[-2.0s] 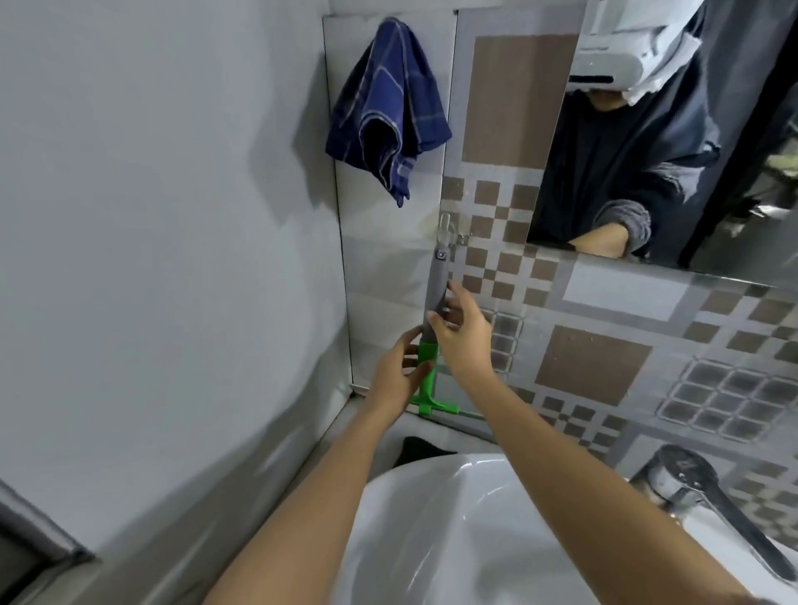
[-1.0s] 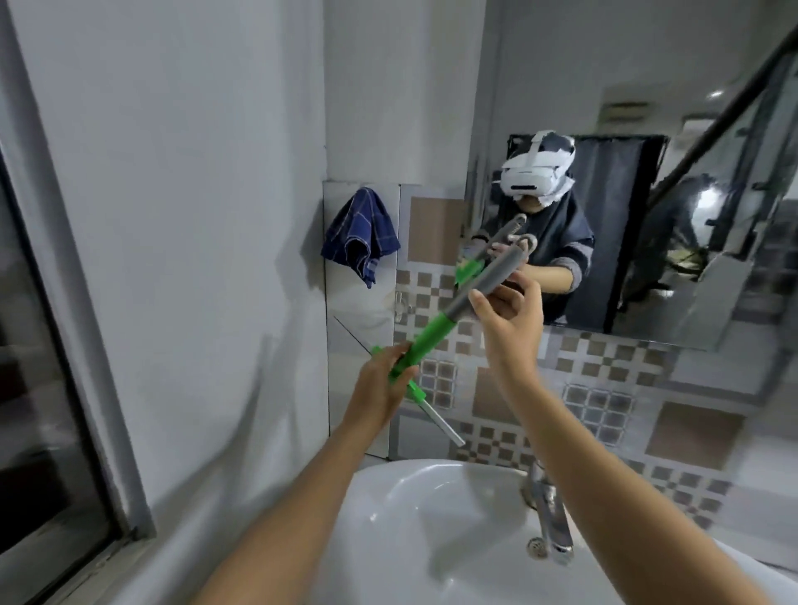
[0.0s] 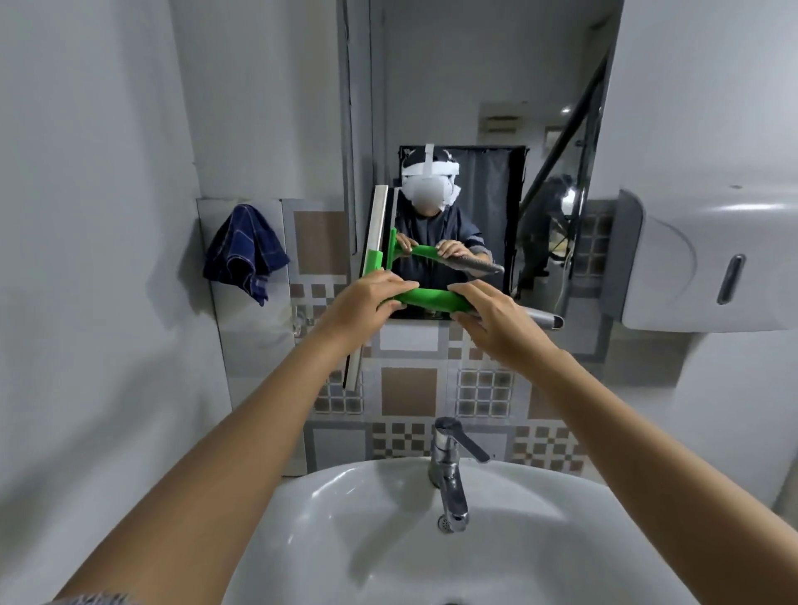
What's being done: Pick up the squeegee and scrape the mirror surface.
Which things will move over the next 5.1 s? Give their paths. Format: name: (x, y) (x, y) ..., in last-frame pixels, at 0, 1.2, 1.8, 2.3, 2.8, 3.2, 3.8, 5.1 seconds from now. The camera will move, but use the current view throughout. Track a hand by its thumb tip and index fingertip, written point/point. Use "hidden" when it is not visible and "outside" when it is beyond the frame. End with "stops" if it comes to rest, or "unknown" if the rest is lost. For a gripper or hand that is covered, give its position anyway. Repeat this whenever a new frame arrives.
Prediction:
green and gray squeegee: (436, 299) (398, 0) outside outside (562, 6) (582, 28) (540, 91) (425, 88)
left hand: (395, 300)/(412, 274) (403, 171)/(381, 133) (404, 172)/(375, 132) (404, 171)/(374, 134) (405, 164)/(374, 142) (403, 176)/(372, 142) (405, 185)/(374, 134) (399, 209)/(371, 153)
right hand: (454, 310)/(449, 279) (412, 7)/outside (440, 0)/outside (510, 3)/outside (578, 24)/(572, 1) (593, 46)/(590, 31) (533, 114)/(531, 117) (432, 105)/(443, 90)

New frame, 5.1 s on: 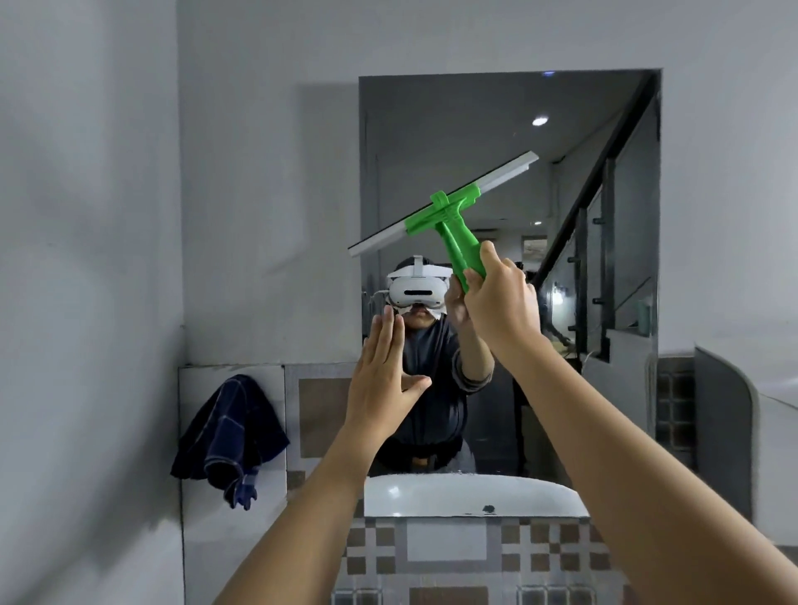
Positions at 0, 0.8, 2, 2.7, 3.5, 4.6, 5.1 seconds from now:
green and gray squeegee: (466, 252) (546, 256) (598, 327) (507, 350) (458, 324) (534, 330) (583, 340)
left hand: (431, 375)/(397, 313) (436, 373)/(396, 317) (435, 380)/(394, 322) (414, 394)/(392, 331) (414, 411)/(386, 355) (430, 431)/(391, 378) (411, 304)/(388, 266)
right hand: (473, 266)/(482, 249) (567, 268)/(562, 238) (593, 340)/(596, 337) (493, 352)/(492, 368) (455, 346)/(476, 322) (551, 344)/(547, 311) (607, 365)/(599, 327)

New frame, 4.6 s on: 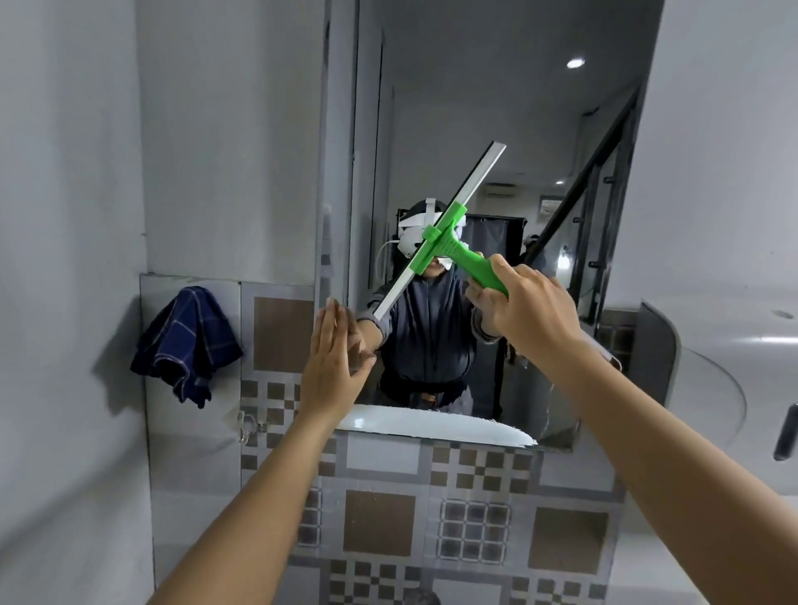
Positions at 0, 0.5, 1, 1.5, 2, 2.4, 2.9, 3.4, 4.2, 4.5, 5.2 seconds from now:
green and gray squeegee: (478, 267) (525, 282) (535, 310) (515, 355) (433, 372) (408, 380) (384, 384) (384, 393) (498, 405) (519, 414) (526, 455)
left hand: (374, 357)/(341, 304) (365, 233)/(345, 192) (364, 223)/(346, 172) (362, 232)/(346, 179) (351, 246)/(344, 188) (351, 246)/(343, 189) (349, 246)/(344, 192) (348, 268)/(340, 213) (379, 315)/(342, 261) (378, 309)/(341, 259) (379, 316)/(341, 263)
right hand: (491, 282)/(494, 250) (542, 307)/(543, 271) (531, 332)/(551, 297) (504, 371)/(514, 363) (418, 378)/(412, 390) (389, 386)/(391, 386) (360, 396)/(373, 392) (370, 411)/(398, 386) (501, 416)/(507, 384) (526, 434)/(536, 400) (520, 476)/(531, 457)

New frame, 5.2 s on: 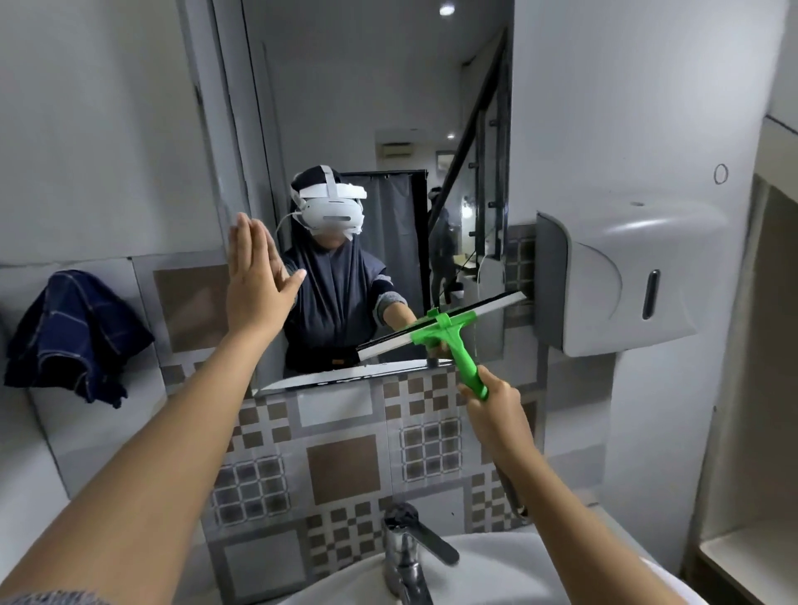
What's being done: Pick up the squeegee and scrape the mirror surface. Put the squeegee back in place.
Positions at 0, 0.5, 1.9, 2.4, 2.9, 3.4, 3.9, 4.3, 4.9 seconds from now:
green and gray squeegee: (465, 365) (441, 379) (315, 434) (323, 461) (359, 416) (311, 398) (170, 394) (100, 463) (104, 557)
left hand: (303, 267)/(249, 217) (296, 272)/(250, 217) (275, 307)/(242, 254) (282, 373)/(268, 327) (339, 427)/(336, 367) (297, 403)/(301, 369) (198, 435)/(194, 408) (149, 492)/(133, 453) (153, 583)/(125, 531)
right hand: (464, 383)/(470, 366) (438, 383)/(434, 396) (321, 446)/(325, 449) (339, 469)/(345, 462) (375, 417)/(367, 385) (346, 384)/(322, 354) (215, 366)/(266, 308) (153, 422)/(198, 361) (145, 539)/(157, 472)

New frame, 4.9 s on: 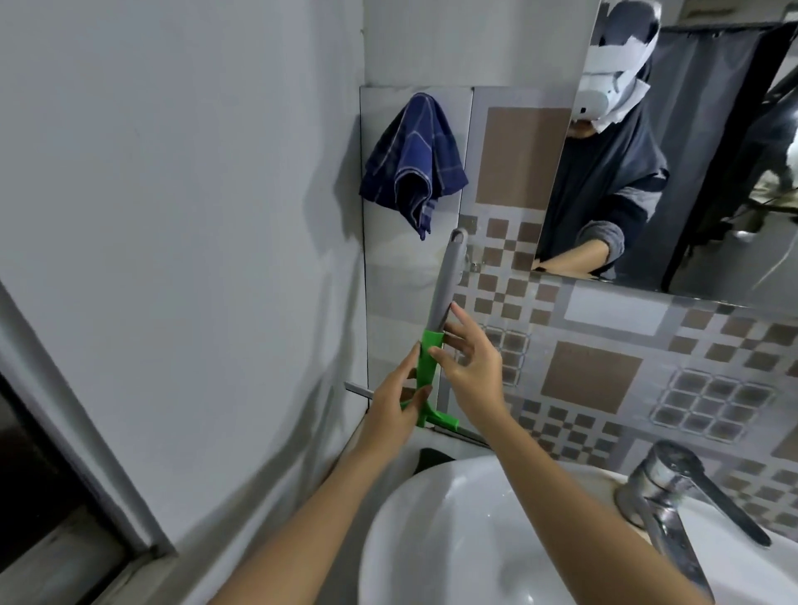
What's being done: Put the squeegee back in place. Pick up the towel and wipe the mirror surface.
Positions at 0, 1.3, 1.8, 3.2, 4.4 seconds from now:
green and gray squeegee: (430, 352) (435, 378) (443, 367) (443, 367) hidden
blue plaid towel: (414, 162) (414, 162) (414, 162) (497, 132) outside
left hand: (429, 387)/(420, 340) (437, 410)/(429, 369) (430, 381)/(425, 351) (485, 70)/(485, 32) outside
right hand: (431, 352)/(448, 304) (440, 376)/(453, 340) (450, 358)/(459, 331) (547, 15)/(518, 22) outside

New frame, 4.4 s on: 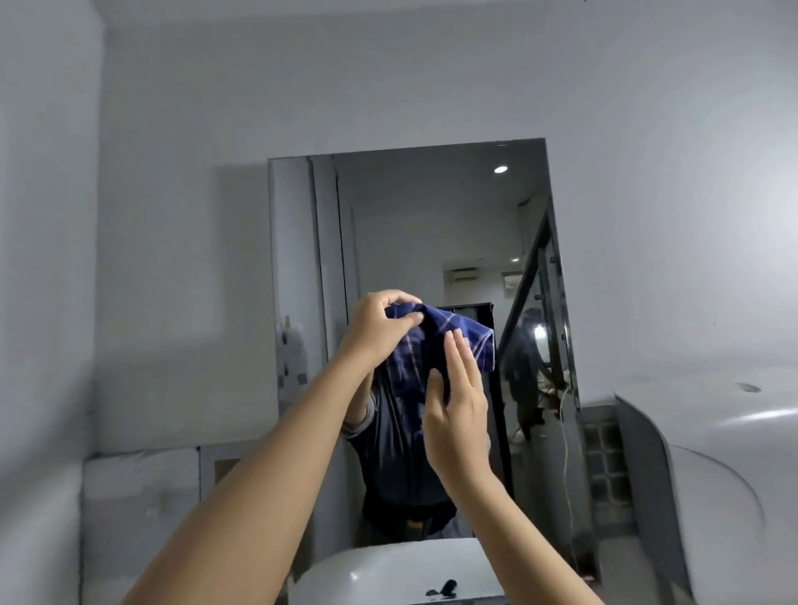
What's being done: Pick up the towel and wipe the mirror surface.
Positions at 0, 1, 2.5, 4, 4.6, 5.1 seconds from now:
blue plaid towel: (434, 352) (382, 234) (331, 272) (444, 372) (489, 454) (353, 481)
left hand: (422, 311)/(422, 302) (328, 335)/(309, 296) (328, 419)/(305, 377) (340, 505)/(292, 456) (320, 381)/(293, 339) (318, 384)/(293, 338)
right hand: (433, 368)/(447, 327) (328, 234)/(357, 187) (287, 289)/(290, 245) (414, 409)/(396, 364) (430, 445)/(468, 407) (310, 524)/(297, 482)

